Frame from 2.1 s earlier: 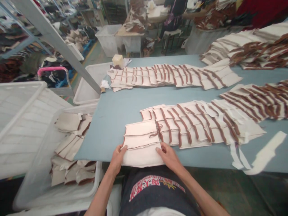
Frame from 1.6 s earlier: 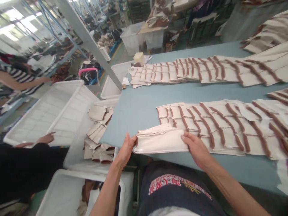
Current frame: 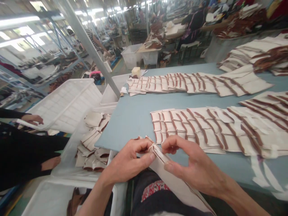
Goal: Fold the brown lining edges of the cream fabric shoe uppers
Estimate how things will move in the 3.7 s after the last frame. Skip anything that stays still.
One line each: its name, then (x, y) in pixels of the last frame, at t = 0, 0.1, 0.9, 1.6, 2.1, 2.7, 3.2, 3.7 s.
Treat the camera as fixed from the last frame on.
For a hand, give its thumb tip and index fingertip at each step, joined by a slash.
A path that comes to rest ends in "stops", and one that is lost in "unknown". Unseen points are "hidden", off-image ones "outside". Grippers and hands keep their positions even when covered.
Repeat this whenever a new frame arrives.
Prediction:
cream fabric upper with brown lining: (176, 180) (178, 181) (177, 175) (181, 183) (178, 191) (175, 186) (172, 188) (173, 187)
left hand: (156, 154)/(156, 160) (161, 157)/(159, 162) (170, 162)/(163, 172) (168, 169)/(164, 180) (166, 167)/(159, 182) (157, 159)/(158, 173) (158, 168)/(158, 177) (150, 163)/(151, 175)
right hand: (166, 161)/(165, 155) (164, 157)/(164, 150) (167, 161)/(171, 157) (174, 166)/(173, 164) (169, 173)/(175, 171) (162, 163)/(163, 163) (168, 170)/(167, 168) (164, 165)/(173, 166)

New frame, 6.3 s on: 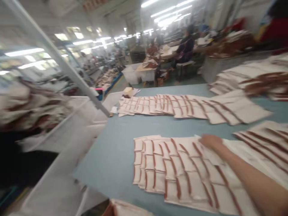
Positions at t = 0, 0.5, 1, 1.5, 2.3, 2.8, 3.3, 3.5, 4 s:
white fabric strip: hidden hidden (148, 146) (92, 201) outside outside outside outside outside

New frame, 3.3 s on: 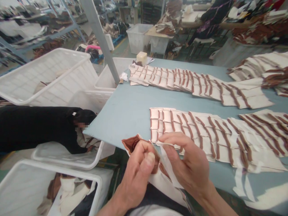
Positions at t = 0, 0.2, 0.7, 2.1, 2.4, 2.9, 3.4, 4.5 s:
cream fabric upper with brown lining: (158, 177) (158, 174) (161, 167) (150, 167) (151, 171) (151, 180) (159, 185) (152, 185)
white fabric strip: (167, 162) (170, 161) (178, 161) (161, 167) (161, 168) (159, 174) (164, 179) (160, 183)
left hand: (151, 152)/(153, 161) (142, 151)/(144, 171) (154, 167)/(153, 170) (152, 158)/(154, 163) (153, 159)/(156, 165) (149, 166)/(154, 170) (160, 174)/(158, 176) (147, 167)/(147, 170)
right hand: (168, 145)/(163, 147) (180, 163)/(171, 162) (174, 151)/(178, 163) (157, 159)/(163, 169) (158, 159)/(163, 168) (156, 166)/(161, 174) (162, 171)/(167, 179) (149, 158)/(159, 167)

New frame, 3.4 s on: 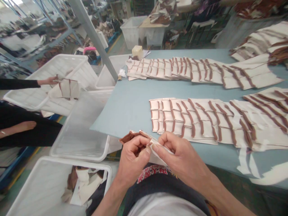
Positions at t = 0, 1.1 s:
cream fabric upper with brown lining: (153, 156) (147, 157)
left hand: (153, 147)/(152, 150) (141, 142)/(142, 146)
right hand: (155, 145)/(160, 152) (143, 136)/(153, 144)

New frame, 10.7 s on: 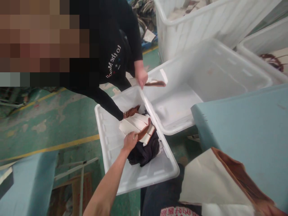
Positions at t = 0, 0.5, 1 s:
cream fabric upper with brown lining: (136, 125) (135, 108) hidden
left hand: (138, 134)/(136, 131) (143, 151)/(140, 147) (175, 167)/(176, 164)

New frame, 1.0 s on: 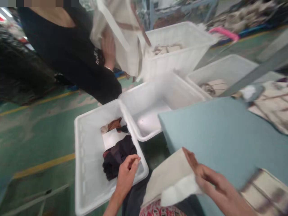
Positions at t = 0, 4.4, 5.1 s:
left hand: (139, 159)/(142, 159) (139, 126)/(137, 121) unknown

